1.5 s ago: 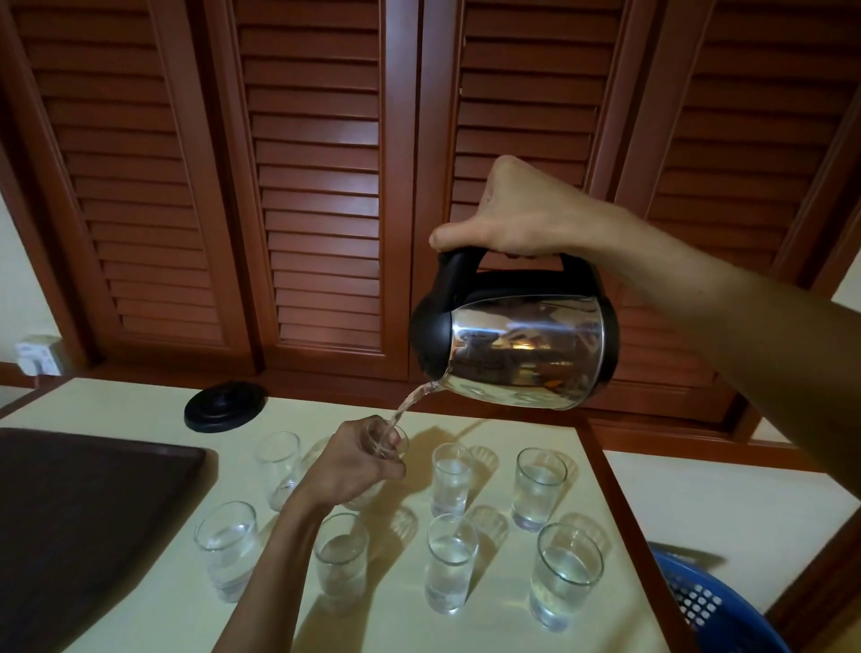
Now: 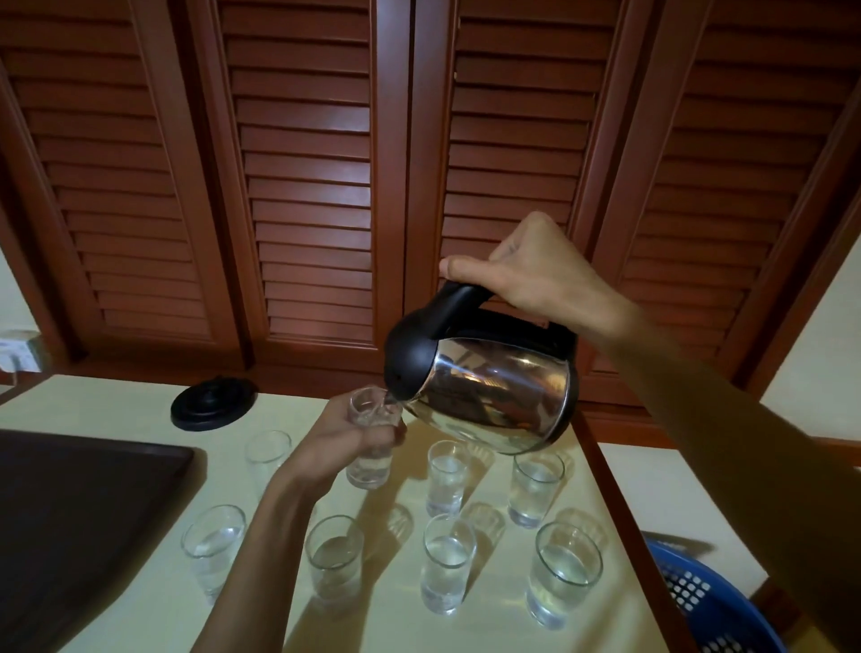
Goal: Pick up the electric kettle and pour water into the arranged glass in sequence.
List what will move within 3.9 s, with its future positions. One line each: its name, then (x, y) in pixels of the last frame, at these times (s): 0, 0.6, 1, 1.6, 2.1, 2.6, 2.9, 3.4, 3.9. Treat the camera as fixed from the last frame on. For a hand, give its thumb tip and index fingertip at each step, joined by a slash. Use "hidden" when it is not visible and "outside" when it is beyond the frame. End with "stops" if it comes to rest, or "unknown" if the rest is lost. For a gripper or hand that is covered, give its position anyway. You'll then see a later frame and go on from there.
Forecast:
steel electric kettle with black handle: (484, 381) (474, 423) (485, 444) (491, 439) (409, 443) (313, 437) (309, 411) (316, 379) (326, 380)
clear drinking glass: (373, 438) (363, 455) (365, 476) (351, 490) stops
clear drinking glass: (272, 463) (272, 463) (272, 463) (272, 463) (272, 463) (260, 464) (245, 430) (241, 404) (256, 428)
left hand: (403, 444)/(398, 421) (393, 466)/(388, 438) (381, 498)/(383, 464) (394, 480)/(366, 420) (286, 461)/(276, 410) (284, 489)/(291, 464) (274, 446)/(270, 425) (272, 433)/(270, 404) (286, 458)/(282, 430)
right hand: (440, 264)/(496, 301) (553, 310)/(554, 371) (563, 334)/(571, 397) (570, 332)/(566, 391) (477, 344)/(485, 396) (394, 342)/(397, 385) (382, 310)/(390, 356) (366, 260)/(370, 308) (291, 270)/(329, 303)

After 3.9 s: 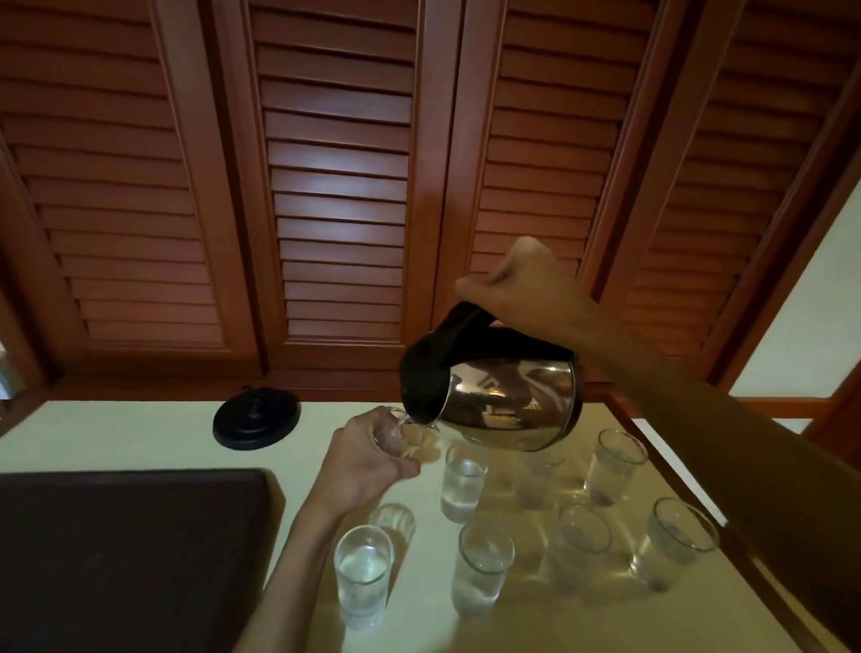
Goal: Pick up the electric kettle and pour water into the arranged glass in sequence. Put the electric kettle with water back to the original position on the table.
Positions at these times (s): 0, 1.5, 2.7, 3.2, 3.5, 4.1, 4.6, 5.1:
steel electric kettle with black handle: (495, 390) (534, 325) (490, 403) (485, 408) (496, 404) (497, 416) (485, 414) (358, 361)
clear drinking glass: (393, 443) (377, 471) (372, 443) (370, 414) (380, 447) (382, 478) stops
left hand: (416, 469)/(403, 442) (394, 500)/(393, 473) (397, 464)/(403, 428) (399, 424)/(402, 402) (399, 460)/(400, 432) (399, 497)/(398, 466) (407, 502)/(397, 454) (315, 297)/(357, 311)
right hand: (451, 280)/(480, 312) (453, 194)/(505, 213) (525, 261)/(554, 328) (592, 326)/(588, 366) (618, 332)/(608, 372) (612, 348)/(597, 385) (595, 348)/(586, 386) (444, 287)/(443, 325)

